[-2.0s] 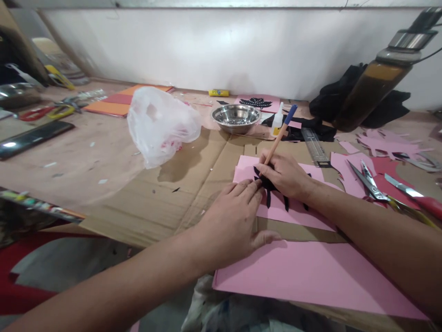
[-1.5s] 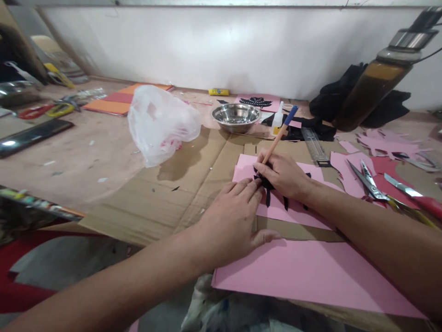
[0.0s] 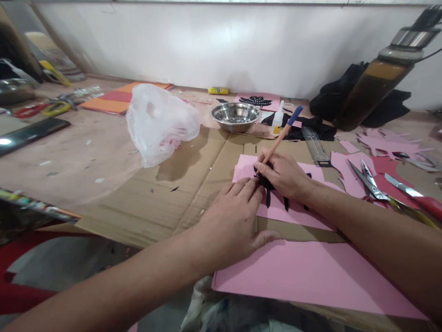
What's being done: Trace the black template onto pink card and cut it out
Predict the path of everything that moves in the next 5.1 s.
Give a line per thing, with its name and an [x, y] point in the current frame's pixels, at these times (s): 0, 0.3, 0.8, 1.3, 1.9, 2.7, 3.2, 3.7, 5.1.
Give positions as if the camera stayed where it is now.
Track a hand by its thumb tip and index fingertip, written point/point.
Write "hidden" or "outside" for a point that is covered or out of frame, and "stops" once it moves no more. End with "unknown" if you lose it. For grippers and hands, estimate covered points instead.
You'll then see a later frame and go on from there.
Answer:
left hand: [280, 235]/[265, 192] [280, 236]/[265, 192] [279, 237]/[265, 192] [279, 236]/[266, 192] [280, 237]/[265, 192] [279, 237]/[266, 194] [281, 234]/[267, 193] [301, 260]/[274, 200] [301, 259]/[276, 201]

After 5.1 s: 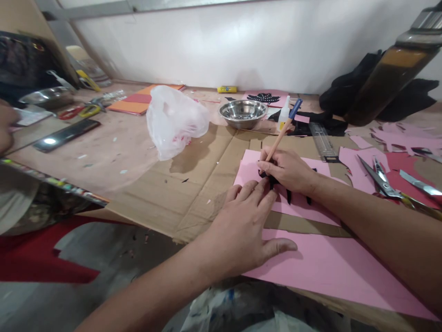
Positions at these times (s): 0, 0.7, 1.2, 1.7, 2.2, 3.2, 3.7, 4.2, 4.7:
tan pen with blue cap: [281, 136] [282, 135] [279, 135] [281, 135] [282, 134] [295, 127] [324, 145] [327, 147] [323, 159]
left hand: [300, 249]/[279, 195] [300, 249]/[279, 197] [300, 249]/[278, 195] [299, 250]/[279, 195] [299, 249]/[280, 196] [298, 245]/[279, 199] [291, 209]/[279, 194] [266, 171]/[270, 175] [264, 172]/[270, 176]
right hand: [259, 164]/[265, 170] [258, 161]/[263, 167] [260, 164]/[266, 171] [259, 164]/[264, 169] [258, 161]/[262, 167] [260, 148]/[265, 153] [281, 159]/[283, 166] [283, 157]/[286, 163] [273, 171]/[274, 176]

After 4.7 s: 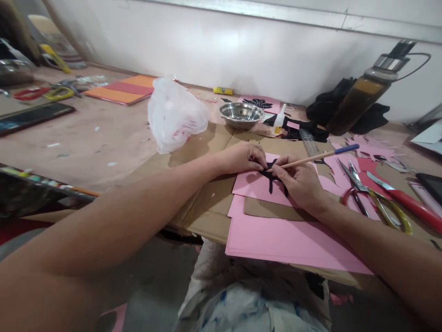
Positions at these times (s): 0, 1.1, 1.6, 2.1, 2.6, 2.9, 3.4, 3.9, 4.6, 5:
tan pen with blue cap: [314, 158] [304, 162] [305, 161] [304, 162] [308, 162] [311, 160] [306, 162] [304, 164] [312, 160] [309, 161]
right hand: [272, 168]/[273, 172] [266, 172]/[269, 178] [266, 172]/[271, 178] [265, 171]/[269, 178] [270, 172]/[275, 179] [272, 172]/[276, 180] [267, 173]/[272, 180] [265, 172]/[271, 179] [274, 173]/[280, 180] [270, 173]/[274, 180]

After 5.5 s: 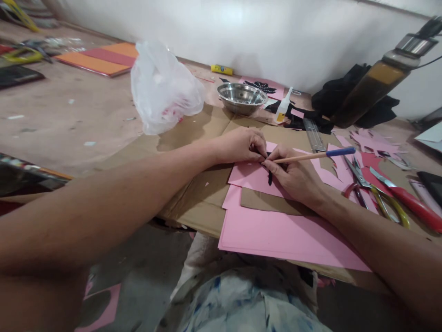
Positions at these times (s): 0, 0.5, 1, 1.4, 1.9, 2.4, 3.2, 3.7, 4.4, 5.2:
tan pen with blue cap: [309, 157] [316, 155] [317, 151] [315, 151] [316, 152] [318, 151] [326, 149] [353, 151] [323, 153] [320, 152]
left hand: [262, 160]/[264, 164] [263, 161]/[266, 162] [264, 161]/[269, 162] [263, 162]/[269, 171] [260, 162]/[269, 169] [260, 162]/[269, 171] [267, 166]/[271, 170] [274, 180]/[269, 173] [272, 184]/[269, 173] [272, 186]/[267, 173]
right hand: [265, 163]/[270, 171] [272, 164]/[277, 172] [276, 165]/[282, 174] [275, 163]/[278, 171] [275, 164]/[280, 173] [275, 167]/[280, 175] [279, 162]/[283, 170] [295, 151]/[300, 159] [275, 165]/[279, 173] [274, 164]/[278, 173]

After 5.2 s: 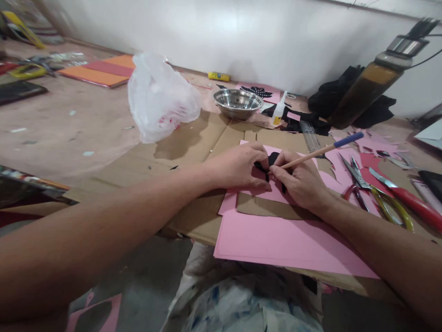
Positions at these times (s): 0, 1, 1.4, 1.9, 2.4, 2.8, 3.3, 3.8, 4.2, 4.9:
tan pen with blue cap: [316, 154] [315, 154] [322, 151] [322, 148] [321, 148] [321, 148] [327, 160] [319, 147] [313, 149] [308, 148]
left hand: [269, 190]/[265, 176] [270, 188]/[265, 176] [271, 190]/[269, 176] [270, 192]/[268, 178] [270, 191]/[271, 178] [268, 191]/[271, 176] [268, 189]/[274, 180] [268, 190]/[272, 178] [267, 189]/[268, 176] [268, 188]/[268, 175]
right hand: [271, 168]/[274, 177] [270, 166]/[274, 175] [275, 163]/[278, 171] [285, 152]/[291, 160] [285, 153]/[290, 159] [280, 156]/[284, 166] [282, 156]/[286, 159] [275, 160]/[274, 170] [270, 163]/[272, 176] [268, 163]/[269, 174]

